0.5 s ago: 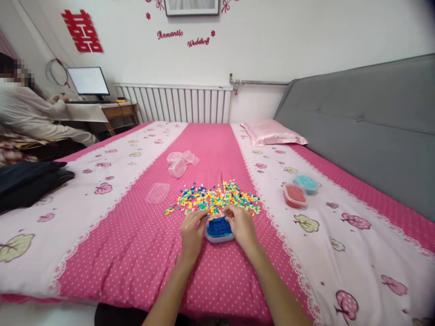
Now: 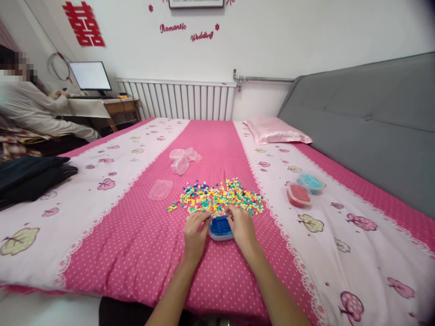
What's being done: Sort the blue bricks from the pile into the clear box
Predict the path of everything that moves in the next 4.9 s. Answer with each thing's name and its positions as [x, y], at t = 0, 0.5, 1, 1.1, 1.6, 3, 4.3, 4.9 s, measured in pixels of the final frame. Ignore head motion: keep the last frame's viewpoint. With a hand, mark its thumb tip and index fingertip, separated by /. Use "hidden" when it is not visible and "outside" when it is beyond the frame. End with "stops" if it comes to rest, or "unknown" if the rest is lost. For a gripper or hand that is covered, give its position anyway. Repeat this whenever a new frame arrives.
left hand: [210, 218]/[212, 214] [209, 218]/[211, 214] [210, 218]/[211, 214] [210, 218]/[212, 214] [210, 218]/[211, 214] [222, 214]/[227, 210] [216, 213]/[223, 214] [215, 214]/[223, 215]

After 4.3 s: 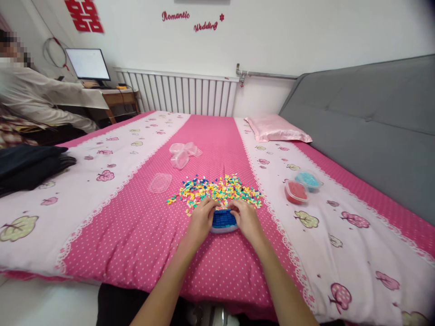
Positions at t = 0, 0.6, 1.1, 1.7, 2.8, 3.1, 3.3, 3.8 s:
left hand: [215, 207]/[222, 208] [213, 208]/[222, 208] [213, 208]/[221, 208] [213, 207]/[221, 208] [216, 209]/[224, 210] [222, 206]/[224, 199] [227, 207]/[226, 196] [207, 208]/[210, 207]
right hand: [234, 212]/[226, 210] [235, 210]/[225, 210] [233, 211]/[227, 205] [233, 209]/[227, 208] [234, 207]/[228, 209] [230, 210]/[223, 206] [229, 210]/[223, 208] [223, 212]/[217, 211]

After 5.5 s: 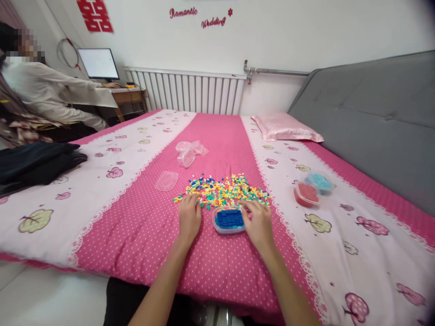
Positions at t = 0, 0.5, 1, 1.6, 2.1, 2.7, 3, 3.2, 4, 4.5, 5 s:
small dark blue brick: hidden hidden hidden [202, 189] [201, 188] [232, 206] [230, 206] [228, 208] [227, 213] [227, 213] hidden
left hand: [198, 201]/[202, 196] [198, 187]/[201, 189] [201, 189]/[205, 191] [202, 190]/[206, 190] [202, 189]/[204, 186] [233, 204]/[234, 203] [230, 207]/[232, 205] [228, 207]/[231, 206] [221, 214]/[227, 215] [220, 213]/[227, 214] [231, 206]/[237, 201]
right hand: [244, 208]/[237, 203] [263, 214]/[258, 209] [263, 214]/[258, 210] [262, 215]/[257, 211] [262, 215]/[256, 211] [238, 206]/[233, 203] [234, 207]/[230, 205] [232, 207]/[227, 205] [231, 212]/[230, 212] [231, 210]/[228, 214] [231, 204]/[227, 205]

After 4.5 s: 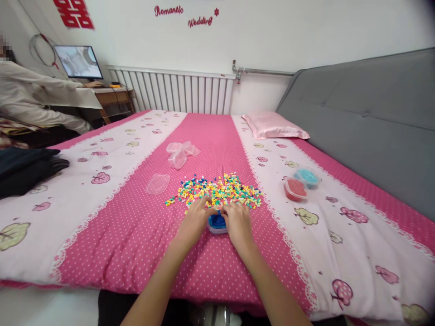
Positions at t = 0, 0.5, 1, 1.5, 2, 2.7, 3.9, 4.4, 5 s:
small dark blue brick: hidden hidden hidden hidden hidden hidden hidden [208, 185] [217, 185]
left hand: [213, 215]/[220, 215] [223, 207]/[229, 202] [217, 206]/[218, 207] [212, 210]/[218, 210] [215, 212]/[220, 214] [214, 212]/[219, 206] [205, 189]/[207, 189] [205, 185]/[207, 186] [215, 185]/[217, 185]
right hand: [224, 211]/[221, 215] [223, 205]/[219, 206] [227, 210]/[221, 209] [229, 213]/[226, 214] [228, 213]/[224, 214] [229, 210]/[224, 211] [229, 180]/[226, 181] [221, 196]/[218, 197] [219, 196]/[219, 196]

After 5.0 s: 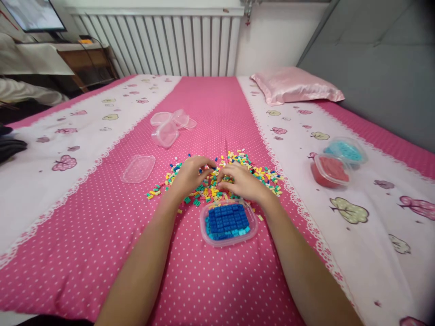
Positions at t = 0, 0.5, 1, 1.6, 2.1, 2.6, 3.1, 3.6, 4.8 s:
small dark blue brick: [218, 187] [226, 180] [236, 210] [236, 212] [235, 211] hidden hidden hidden hidden
small dark blue brick: [214, 168] [214, 166] [216, 168] [221, 177] [222, 178] [229, 192] [232, 194] [244, 205] [220, 220]
left hand: [212, 169]/[215, 168] [214, 169]/[215, 167] [217, 170]/[218, 168] [221, 179]/[223, 178] [221, 181]/[223, 178] [232, 196]/[234, 178] [234, 199]/[236, 186] [229, 196]/[229, 199] [201, 167]/[203, 170]
right hand: [218, 184]/[217, 184] [228, 183]/[225, 183] [241, 212]/[240, 214] [241, 212]/[237, 214] [240, 210]/[238, 215] [231, 187]/[229, 189] [237, 194]/[232, 193] [250, 205]/[244, 209] [227, 220]/[222, 223]

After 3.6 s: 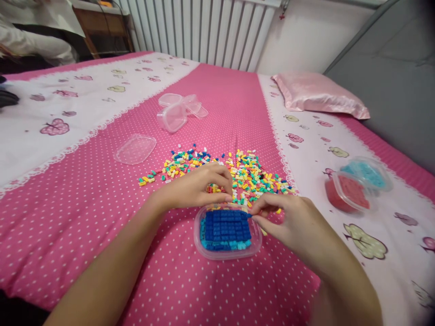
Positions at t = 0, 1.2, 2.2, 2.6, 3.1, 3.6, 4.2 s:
small dark blue brick: [249, 215] [218, 226] hidden hidden hidden hidden hidden
small dark blue brick: hidden hidden hidden hidden [204, 162] [203, 162] [220, 166]
left hand: [234, 201]/[233, 204] [207, 161]/[208, 164] [192, 167]/[197, 168] [192, 169]/[197, 169] [200, 165]/[204, 164] [202, 162]/[203, 165] [216, 162]/[214, 164]
right hand: [257, 216]/[250, 219] [226, 227]/[219, 230] [240, 186]/[236, 186] [237, 187]/[232, 188] [236, 188]/[231, 189] [245, 181]/[241, 182] [236, 182]/[232, 179]

